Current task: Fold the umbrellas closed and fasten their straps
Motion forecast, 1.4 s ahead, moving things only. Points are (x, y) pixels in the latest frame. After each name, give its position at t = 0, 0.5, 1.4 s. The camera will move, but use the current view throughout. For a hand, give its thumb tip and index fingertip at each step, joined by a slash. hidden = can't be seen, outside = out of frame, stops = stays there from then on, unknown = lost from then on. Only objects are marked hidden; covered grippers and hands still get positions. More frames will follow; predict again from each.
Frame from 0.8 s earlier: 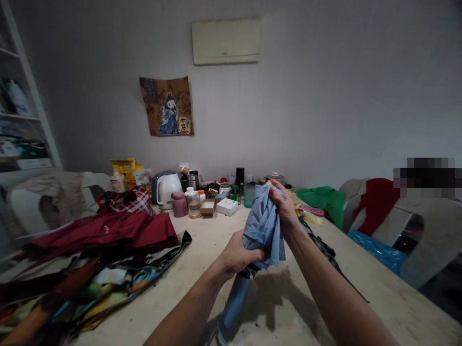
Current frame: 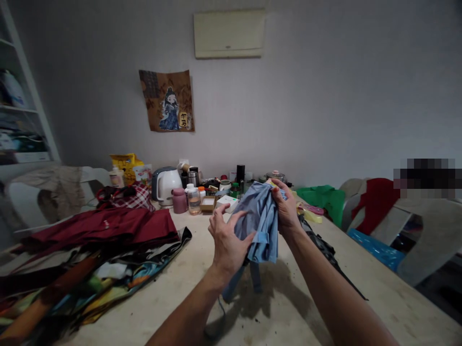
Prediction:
left hand: (251, 228)/(245, 211) (229, 216)/(231, 214) (242, 224)/(244, 228)

